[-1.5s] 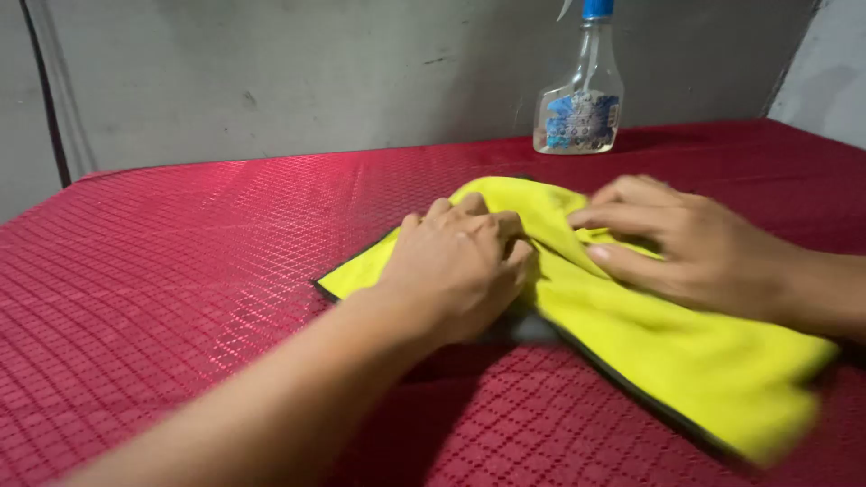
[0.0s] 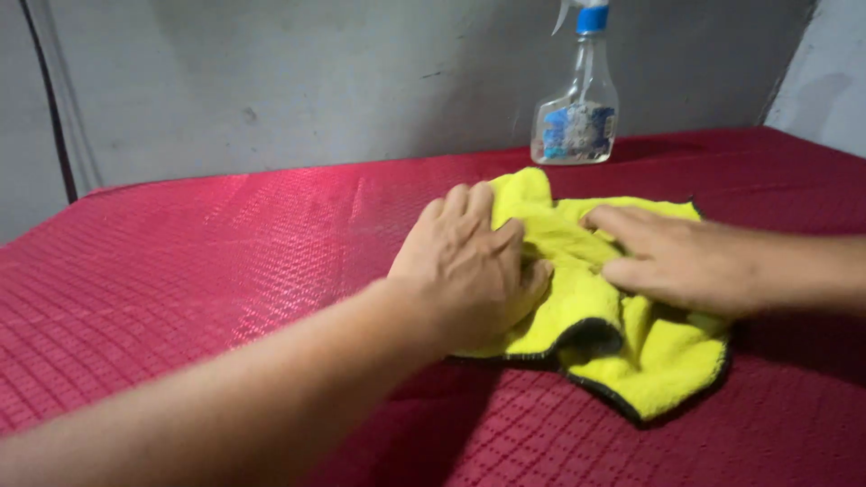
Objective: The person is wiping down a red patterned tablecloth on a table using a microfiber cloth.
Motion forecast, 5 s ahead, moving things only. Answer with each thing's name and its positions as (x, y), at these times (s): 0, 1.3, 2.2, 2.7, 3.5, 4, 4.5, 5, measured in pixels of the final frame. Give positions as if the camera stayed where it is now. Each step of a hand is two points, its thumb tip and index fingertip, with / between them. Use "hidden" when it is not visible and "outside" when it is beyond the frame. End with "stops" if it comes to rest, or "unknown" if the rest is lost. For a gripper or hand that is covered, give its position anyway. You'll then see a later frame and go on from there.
yellow and gray microfiber cloth: (579, 287) (578, 303) (536, 202) (567, 274) (552, 218) (531, 217) (590, 305) (553, 223)
left hand: (550, 266)/(503, 248) (535, 293)/(522, 239) (509, 215)/(513, 193) (521, 268)/(502, 231) (509, 228)/(510, 203) (504, 218)/(479, 183) (541, 291)/(533, 235) (520, 226)/(519, 194)
right hand: (598, 264)/(589, 242) (608, 274)/(579, 219) (554, 186)/(538, 163) (592, 256)/(568, 218) (547, 207)/(530, 181) (539, 241)/(537, 176) (609, 284)/(576, 224) (552, 219)/(523, 181)

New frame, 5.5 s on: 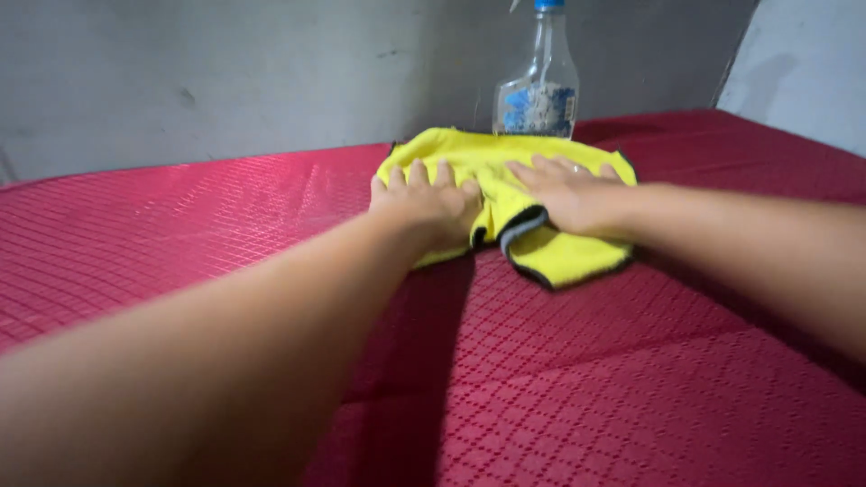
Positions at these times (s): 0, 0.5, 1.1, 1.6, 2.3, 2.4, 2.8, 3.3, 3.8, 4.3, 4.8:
yellow and gray microfiber cloth: (507, 200) (552, 265) (523, 187) (506, 199) (538, 245) (528, 227) (500, 178) (511, 216) (508, 201) (495, 189) (487, 178)
left hand: (470, 188)/(445, 163) (509, 270)/(513, 239) (491, 186)/(487, 168) (480, 200)/(471, 183) (507, 229)/(493, 189) (501, 217)/(491, 180) (468, 182)/(472, 169) (468, 197)/(444, 192) (445, 168)/(408, 117) (476, 193)/(474, 176) (469, 164)/(450, 137)
right hand: (524, 198)/(511, 162) (573, 250)/(545, 200) (535, 175)/(516, 148) (519, 192)/(516, 163) (556, 229)/(527, 179) (544, 212)/(524, 170) (506, 169)/(510, 140) (531, 199)/(533, 182) (540, 159)/(545, 106) (511, 175)/(528, 176) (500, 163)/(507, 153)

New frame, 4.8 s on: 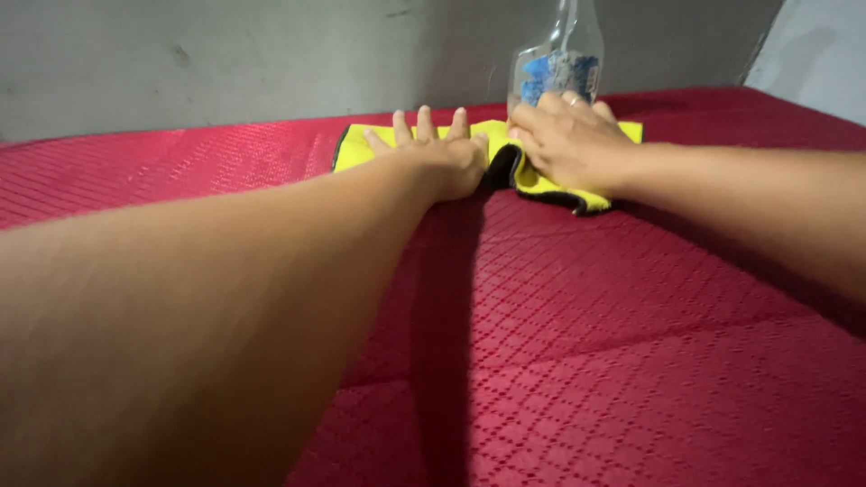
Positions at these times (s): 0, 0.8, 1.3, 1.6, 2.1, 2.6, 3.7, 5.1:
yellow and gray microfiber cloth: (498, 154) (519, 212) (490, 144) (492, 157) (534, 235) (515, 179) (531, 202) (502, 164)
left hand: (479, 139)/(460, 110) (504, 200)/(471, 195) (474, 129)/(468, 128) (474, 153)/(458, 150) (509, 221)/(487, 228) (494, 199)/(508, 165) (465, 267)/(449, 173) (501, 152)/(476, 100)
right hand: (512, 138)/(519, 128) (557, 226)/(530, 171) (525, 157)/(508, 132) (521, 179)/(508, 140) (590, 223)/(571, 200) (539, 191)/(527, 162) (616, 242)/(608, 186) (535, 188)/(511, 167)

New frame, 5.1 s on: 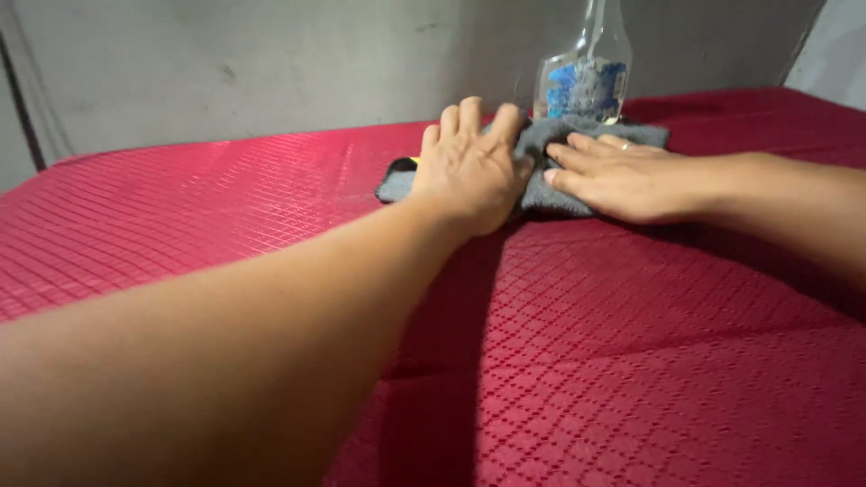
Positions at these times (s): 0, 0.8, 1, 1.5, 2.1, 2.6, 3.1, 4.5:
yellow and gray microfiber cloth: (533, 169) (556, 215) (554, 197) (523, 145) (563, 227) (545, 201) (523, 172) (506, 187)
left hand: (534, 157)/(508, 106) (529, 185)/(503, 182) (523, 176)/(496, 164) (521, 144)/(496, 110) (548, 239)/(515, 215) (527, 216)/(547, 196) (525, 176)/(512, 149) (486, 171)/(464, 143)
right hand: (566, 193)/(542, 172) (555, 212)/(552, 192) (564, 207)/(545, 172) (528, 157)/(517, 139) (577, 260)/(547, 205) (559, 232)/(534, 186) (551, 181)/(525, 160) (525, 187)/(516, 156)

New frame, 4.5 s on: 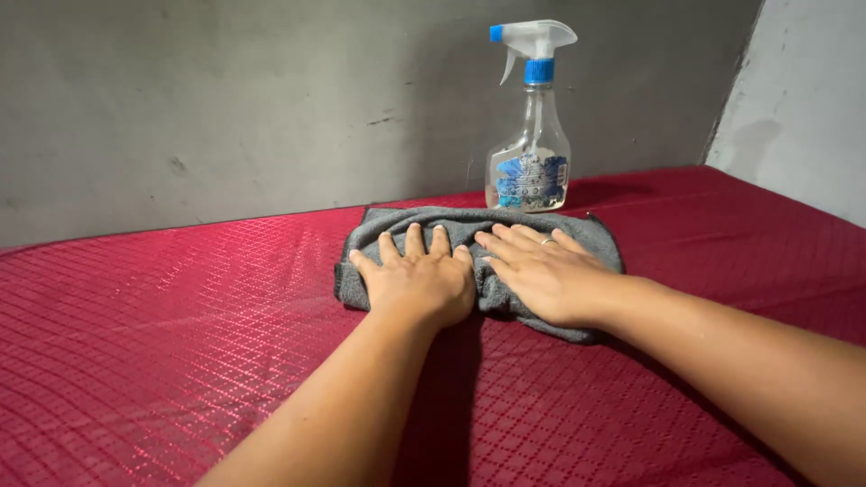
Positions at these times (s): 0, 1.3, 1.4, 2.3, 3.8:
yellow and gray microfiber cloth: (479, 268) (479, 240) (481, 240) (543, 363) (548, 333)
left hand: (458, 256)/(435, 226) (462, 261)/(473, 223) (464, 247)/(453, 215) (564, 394)/(498, 301) (544, 347)/(508, 291)
right hand: (497, 268)/(486, 236) (499, 258)/(480, 224) (501, 256)/(484, 223) (598, 418)/(534, 332) (602, 346)/(558, 301)

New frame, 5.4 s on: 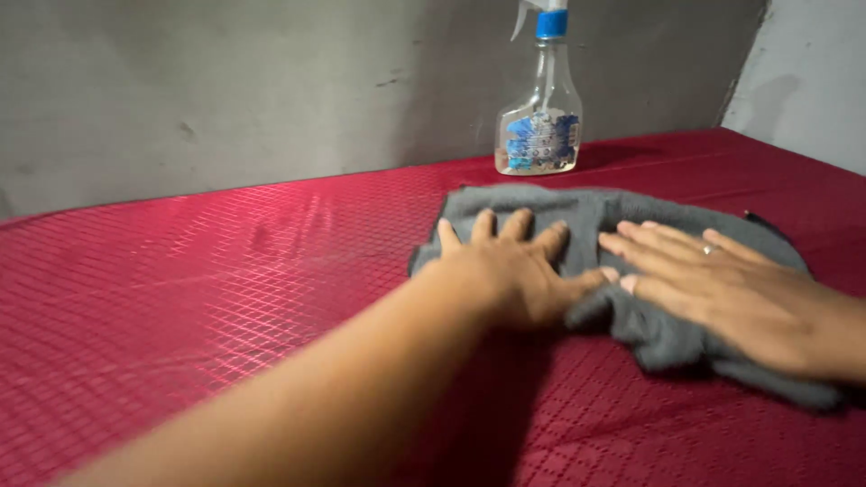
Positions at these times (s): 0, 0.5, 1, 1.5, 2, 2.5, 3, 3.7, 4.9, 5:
yellow and gray microfiber cloth: (606, 275) (513, 216) (501, 287) (541, 268) (501, 191) (526, 285) (577, 265) (535, 219) (488, 193) (484, 200)
left hand: (608, 279)/(560, 221) (497, 217)/(485, 183) (494, 290)/(434, 244) (528, 288)/(531, 236) (479, 214)/(478, 174) (510, 271)/(456, 231) (558, 287)/(556, 249) (517, 227)/(491, 184) (467, 221)/(460, 172) (465, 228)/(459, 178)
right hand: (671, 296)/(618, 264) (531, 219)/(523, 184) (536, 301)/(498, 251) (579, 297)/(518, 246) (520, 201)/(507, 167) (566, 302)/(526, 250) (606, 273)/(563, 228) (551, 221)/(536, 188) (514, 202)/(493, 172) (510, 205)/(490, 175)

